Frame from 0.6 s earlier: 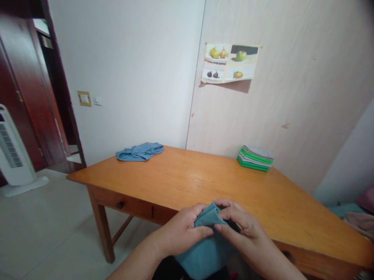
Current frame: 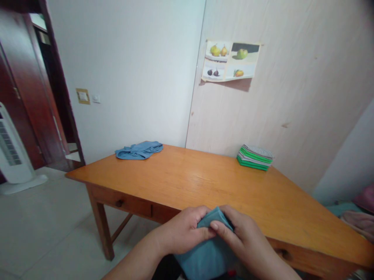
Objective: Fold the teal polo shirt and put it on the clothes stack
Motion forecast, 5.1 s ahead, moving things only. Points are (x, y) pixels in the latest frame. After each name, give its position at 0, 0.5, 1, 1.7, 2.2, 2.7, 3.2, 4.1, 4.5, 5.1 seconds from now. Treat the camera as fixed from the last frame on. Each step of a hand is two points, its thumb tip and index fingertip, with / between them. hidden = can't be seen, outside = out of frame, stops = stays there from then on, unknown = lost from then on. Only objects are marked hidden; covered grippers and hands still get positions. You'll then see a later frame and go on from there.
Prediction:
teal polo shirt: (207, 246) (213, 241) (228, 232) (230, 228) (226, 224) (218, 213) (211, 193) (211, 197) stops
left hand: (218, 231)/(217, 230) (217, 235)/(214, 221) (208, 219)/(212, 218) (194, 200)/(204, 205) (208, 213)/(205, 209) (202, 183)/(200, 190) (200, 173)/(197, 179) (212, 182)/(212, 184) (216, 198)/(210, 181) (217, 207)/(209, 180)
right hand: (214, 225)/(216, 223) (222, 220)/(225, 227) (245, 214)/(243, 222) (249, 210)/(248, 220) (247, 209)/(245, 220) (236, 193)/(232, 203) unknown

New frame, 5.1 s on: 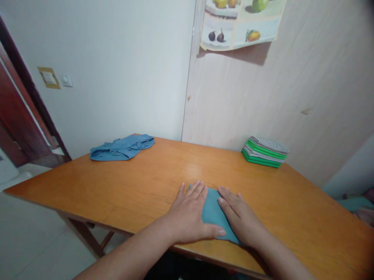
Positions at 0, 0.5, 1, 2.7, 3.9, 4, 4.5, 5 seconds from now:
left hand: (224, 236)/(212, 189) (228, 237)/(213, 189) (228, 235)/(211, 189) (221, 231)/(208, 187) (207, 195)/(204, 191) (204, 194)/(200, 190) (203, 199)/(197, 195) (207, 198)/(204, 188)
right hand: (220, 202)/(217, 190) (215, 208)/(215, 209) (217, 206)/(218, 212) outside (228, 200)/(223, 189) (228, 197)/(222, 187) (228, 199)/(223, 197) (235, 204)/(226, 197)

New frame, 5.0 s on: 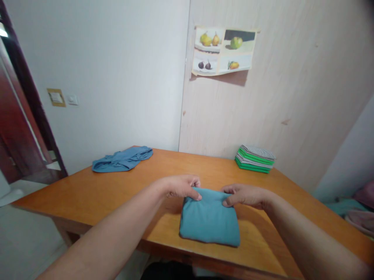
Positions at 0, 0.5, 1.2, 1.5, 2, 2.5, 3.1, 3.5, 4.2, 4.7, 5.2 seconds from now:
teal polo shirt: (210, 216) (209, 179) (204, 201) (203, 204) stops
left hand: (201, 201)/(199, 193) (192, 179)/(198, 174) (192, 214)/(190, 207) (180, 176)/(182, 180) (203, 192)/(202, 186) (203, 199)/(202, 186) (203, 201)/(202, 188) (188, 176)/(191, 175) (186, 191)/(193, 190) (181, 195)/(190, 192) (186, 193)/(190, 191)
right hand: (226, 206)/(219, 201) (222, 185)/(219, 182) (234, 220)/(227, 218) (227, 192)/(224, 190) (203, 190)/(204, 184) (202, 194)/(205, 186) (202, 196)/(202, 187) (203, 196)/(204, 187) (208, 200)/(208, 188) stops

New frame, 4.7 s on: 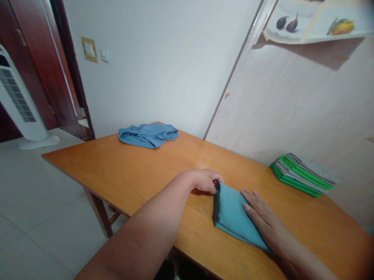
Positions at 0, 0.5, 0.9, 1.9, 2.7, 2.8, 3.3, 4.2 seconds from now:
left hand: (211, 194)/(221, 193) (215, 192)/(220, 191) (211, 192)/(211, 193) (216, 191)/(215, 192) stops

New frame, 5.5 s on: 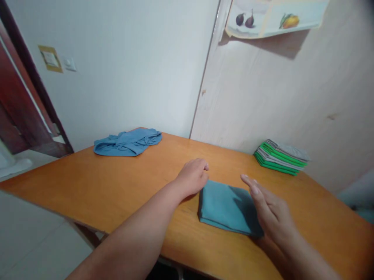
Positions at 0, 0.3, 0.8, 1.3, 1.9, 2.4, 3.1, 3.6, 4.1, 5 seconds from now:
left hand: (203, 175)/(208, 173) (232, 192)/(232, 181) (237, 213)/(229, 188) (237, 215)/(227, 189) (235, 215)/(216, 184) (234, 214)/(216, 184) (244, 201)/(230, 180) (240, 209)/(232, 187) (241, 213)/(235, 190) (245, 219)/(235, 189)
right hand: (250, 193)/(241, 178) (244, 188)/(236, 178) (230, 196)/(229, 184) unknown

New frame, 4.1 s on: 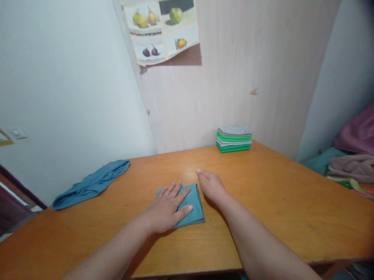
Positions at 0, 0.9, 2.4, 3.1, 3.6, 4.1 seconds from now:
left hand: (191, 210)/(190, 189) (193, 214)/(189, 189) (175, 211)/(173, 192) (172, 232)/(172, 224) (172, 218)/(172, 218) (180, 221)/(180, 219)
right hand: (198, 170)/(194, 179) (189, 190)/(190, 182) (184, 196)/(185, 185) (203, 204)/(203, 208) (185, 227)/(184, 229) (180, 209)/(184, 206)

